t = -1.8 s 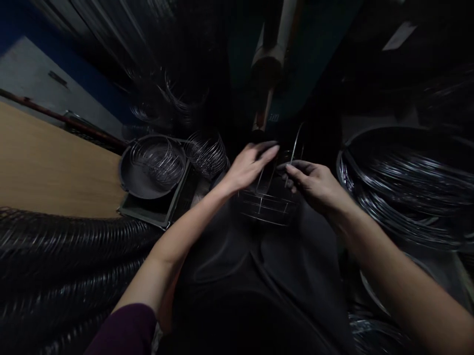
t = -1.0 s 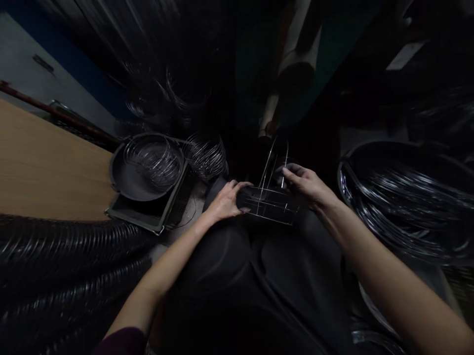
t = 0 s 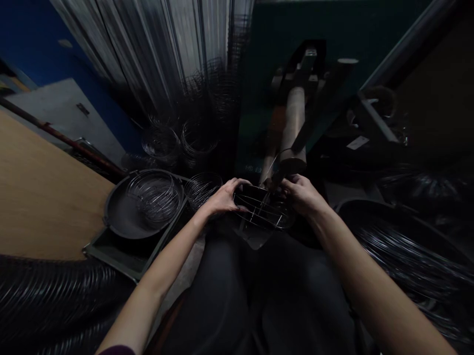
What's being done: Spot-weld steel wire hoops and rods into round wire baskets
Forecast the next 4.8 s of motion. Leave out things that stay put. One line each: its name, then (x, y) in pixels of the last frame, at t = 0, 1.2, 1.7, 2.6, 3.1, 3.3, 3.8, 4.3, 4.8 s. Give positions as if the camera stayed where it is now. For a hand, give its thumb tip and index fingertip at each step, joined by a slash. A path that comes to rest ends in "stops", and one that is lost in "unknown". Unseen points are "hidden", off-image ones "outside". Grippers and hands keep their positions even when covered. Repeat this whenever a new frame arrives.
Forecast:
round wire basket with hoop handles: (261, 206) (261, 208) (269, 285) (278, 302) (271, 295) (270, 294) (274, 292) (271, 243) (270, 211)
left hand: (249, 212)/(251, 185) (244, 215)/(249, 187) (239, 302)/(262, 284) (307, 266)/(307, 262) (306, 252)/(297, 248) (295, 250)/(288, 248) (252, 324)/(263, 293) (257, 244)/(259, 222) (259, 213)/(257, 192)
right hand: (274, 176)/(279, 176) (280, 164)/(290, 167) (289, 238)/(290, 237) (290, 221)/(279, 211) (282, 280)/(279, 279) (291, 278)/(288, 277) (274, 282)/(272, 275) (277, 214)/(280, 214) (276, 182)/(280, 183)

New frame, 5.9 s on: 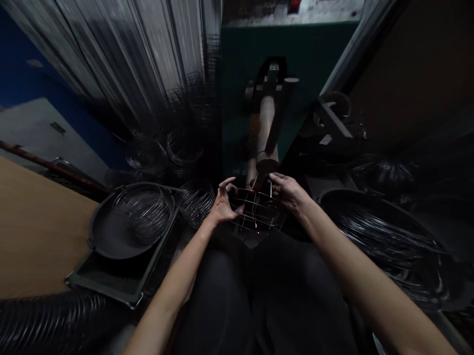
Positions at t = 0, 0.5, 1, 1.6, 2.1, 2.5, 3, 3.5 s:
round wire basket with hoop handles: (256, 210) (249, 208) (252, 223) (256, 246) (277, 267) outside (267, 338) (266, 304)
left hand: (242, 206)/(233, 179) (236, 203)/(224, 177) unknown
right hand: (267, 171)/(270, 175) (253, 173)/(264, 174) unknown

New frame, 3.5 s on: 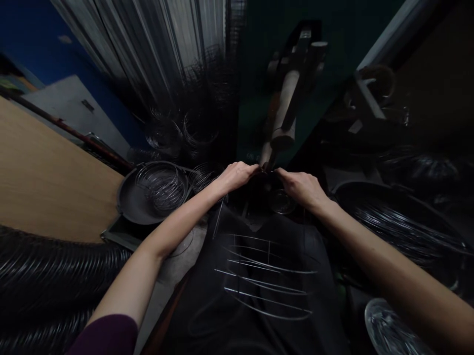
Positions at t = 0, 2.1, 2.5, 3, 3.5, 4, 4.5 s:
round wire basket with hoop handles: (265, 268) (256, 204) (242, 195) (239, 193) (236, 191) stops
left hand: (256, 174)/(258, 172) (234, 193)/(237, 199) (221, 185)/(230, 191) (215, 183)/(222, 190) (214, 178)/(222, 187) (214, 173)/(222, 181) (213, 171)/(219, 178)
right hand: (281, 180)/(275, 175) (395, 331)/(390, 322) (332, 239)/(328, 238) (276, 184)/(276, 189) (270, 181)/(274, 189) (266, 173)/(272, 179) (277, 180)/(277, 186)

